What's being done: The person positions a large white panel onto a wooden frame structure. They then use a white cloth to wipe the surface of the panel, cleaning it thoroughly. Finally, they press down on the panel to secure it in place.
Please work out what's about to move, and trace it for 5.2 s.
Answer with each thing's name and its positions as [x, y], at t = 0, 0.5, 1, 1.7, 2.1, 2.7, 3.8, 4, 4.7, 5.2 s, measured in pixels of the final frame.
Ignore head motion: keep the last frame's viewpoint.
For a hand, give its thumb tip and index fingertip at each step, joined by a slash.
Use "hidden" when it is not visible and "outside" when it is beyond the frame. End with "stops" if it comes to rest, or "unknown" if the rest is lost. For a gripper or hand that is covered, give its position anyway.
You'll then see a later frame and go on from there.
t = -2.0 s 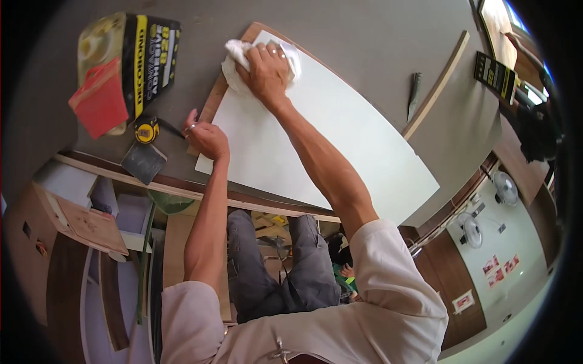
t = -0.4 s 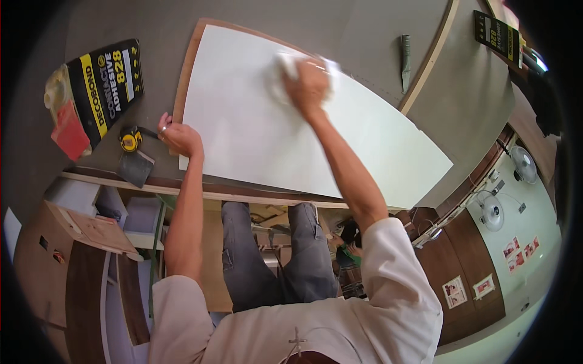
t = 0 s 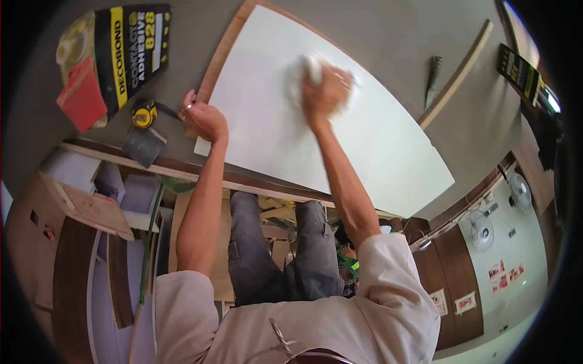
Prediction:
white cloth: [325, 80] [358, 134] [323, 82] [386, 156] [389, 182] [376, 186] [337, 169] [356, 181] [403, 155] [400, 148]
left hand: [194, 105]/[193, 92] [188, 105]/[187, 93] [186, 101]/[187, 88] [180, 101]/[180, 89] [171, 101]/[170, 90] [163, 93]/[163, 82] [176, 96]/[174, 85] stops
right hand: [308, 69]/[320, 62] [347, 124]/[357, 121] [301, 77]/[318, 69] [393, 151]/[396, 157] [396, 178]/[397, 180] [380, 178]/[383, 180] [329, 163]/[340, 164] [356, 174]/[362, 175] [409, 147]/[410, 151] [406, 141]/[409, 145]

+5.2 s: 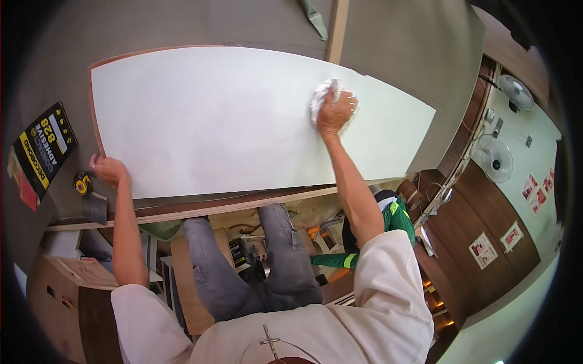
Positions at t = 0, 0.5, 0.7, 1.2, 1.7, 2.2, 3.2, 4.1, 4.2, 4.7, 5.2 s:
white cloth: [330, 102] [273, 69] [310, 78] [175, 79] [117, 114] [122, 160] [260, 166] [383, 164] [390, 164] [405, 161] [429, 123]
left hand: [98, 160]/[97, 153] [100, 159]/[98, 152] [102, 159]/[99, 151] [108, 159]/[105, 151] [106, 150]/[103, 145] [111, 193]/[106, 189] [146, 189]/[141, 181] [255, 120]/[251, 108] [257, 121]/[255, 109] [253, 123]/[250, 110] [251, 127]/[253, 112]
right hand: [331, 89]/[340, 93] [261, 64]/[270, 56] [316, 70]/[324, 70] [168, 81]/[170, 66] [108, 120]/[104, 110] [124, 155]/[119, 147] [247, 157]/[254, 151] [381, 155]/[382, 159] [388, 157]/[388, 161] [403, 157]/[400, 162] [424, 114]/[425, 118]

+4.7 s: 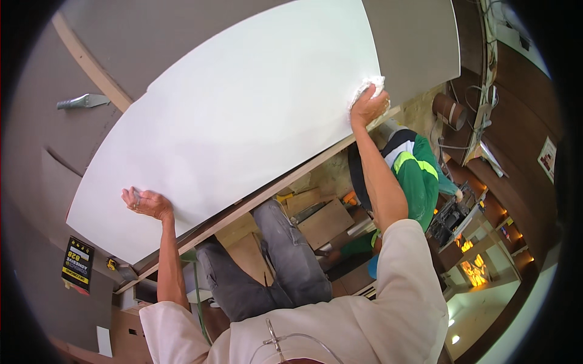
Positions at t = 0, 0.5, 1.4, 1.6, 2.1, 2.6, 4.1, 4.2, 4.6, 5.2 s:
white cloth: [369, 94] [356, 16] [209, 82] [213, 140] [222, 190] [119, 265] [122, 277] stops
left hand: [141, 193]/[132, 188] [143, 196]/[132, 189] [154, 171]/[140, 167] [152, 172]/[137, 171] [187, 250]/[182, 244] [162, 279]/[163, 275] [112, 332]/[108, 327] [110, 347]/[107, 343] outside outside
right hand: [371, 86]/[375, 93] [351, 5]/[363, 11] [190, 81]/[201, 68] [196, 141]/[196, 128] [203, 188]/[209, 180] [125, 287]/[124, 278] [184, 260]/[187, 257] [169, 265]/[173, 258] [142, 274]/[153, 272] [192, 275]/[195, 276]

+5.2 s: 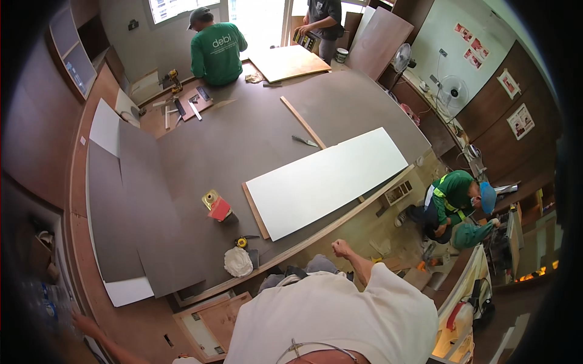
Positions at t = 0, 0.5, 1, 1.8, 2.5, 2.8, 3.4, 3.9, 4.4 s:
large white panel: [328, 180] [328, 180] [328, 180] [328, 180] [328, 180] [341, 178] [343, 182] [347, 182] [343, 185]
metal file with wooden handle: hidden hidden [179, 283] [360, 218] [376, 205] [370, 205] [369, 205] [371, 208] [371, 214]
left hand: [78, 312]/[71, 307] [85, 320]/[79, 318] [183, 285]/[178, 284] [341, 220]/[336, 216] [310, 162]/[304, 158] [313, 159]/[304, 160] [311, 160]/[301, 160] [314, 157]/[304, 160] [301, 163]/[293, 166]
right hand: [333, 245]/[334, 248] [320, 237]/[322, 239] [291, 236]/[290, 235] [369, 207]/[362, 207] [370, 202]/[372, 203] [365, 200]/[368, 203] [366, 200]/[367, 203] [367, 203]/[367, 206] [369, 208]/[369, 211]

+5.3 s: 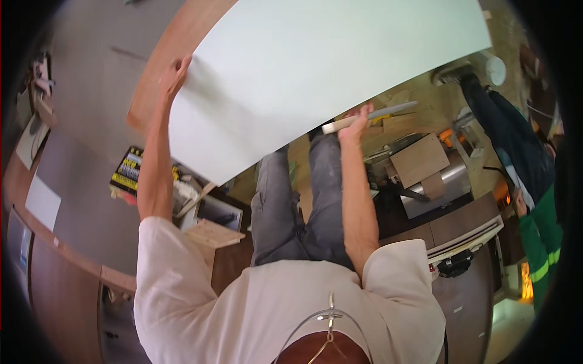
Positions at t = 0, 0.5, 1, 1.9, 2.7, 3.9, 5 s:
large white panel: [296, 64] [306, 67] [321, 47] [380, 22] [366, 16] stops
metal file with wooden handle: [369, 116] [376, 116] [387, 105] [440, 68] [453, 70] [457, 66] [442, 62]
left hand: [189, 56]/[181, 63] [200, 67]/[192, 75] [221, 68]/[203, 58] [367, 57]/[397, 20] [373, 57]/[386, 5] [369, 57]/[380, 2] unknown
right hand: [366, 106]/[369, 101] [370, 106]/[373, 100] [381, 100]/[386, 99] [448, 66]/[442, 61] [460, 67]/[457, 63] [461, 65]/[460, 61] [444, 59]/[451, 57]

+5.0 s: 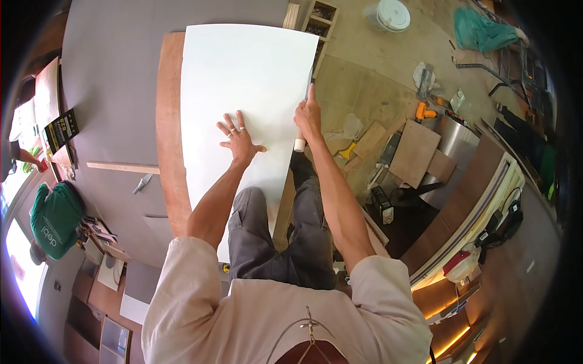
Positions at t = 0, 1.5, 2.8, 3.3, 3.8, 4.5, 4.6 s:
metal file with wooden handle: [306, 102] [305, 120] [302, 116] [303, 119] [304, 117] [296, 124] [292, 131]
right hand: [302, 101]/[313, 86] [299, 117]/[309, 101] [296, 113]/[309, 97] [297, 115]/[307, 97] [302, 115]/[311, 99] [295, 122]/[306, 107] [289, 128]/[299, 114]

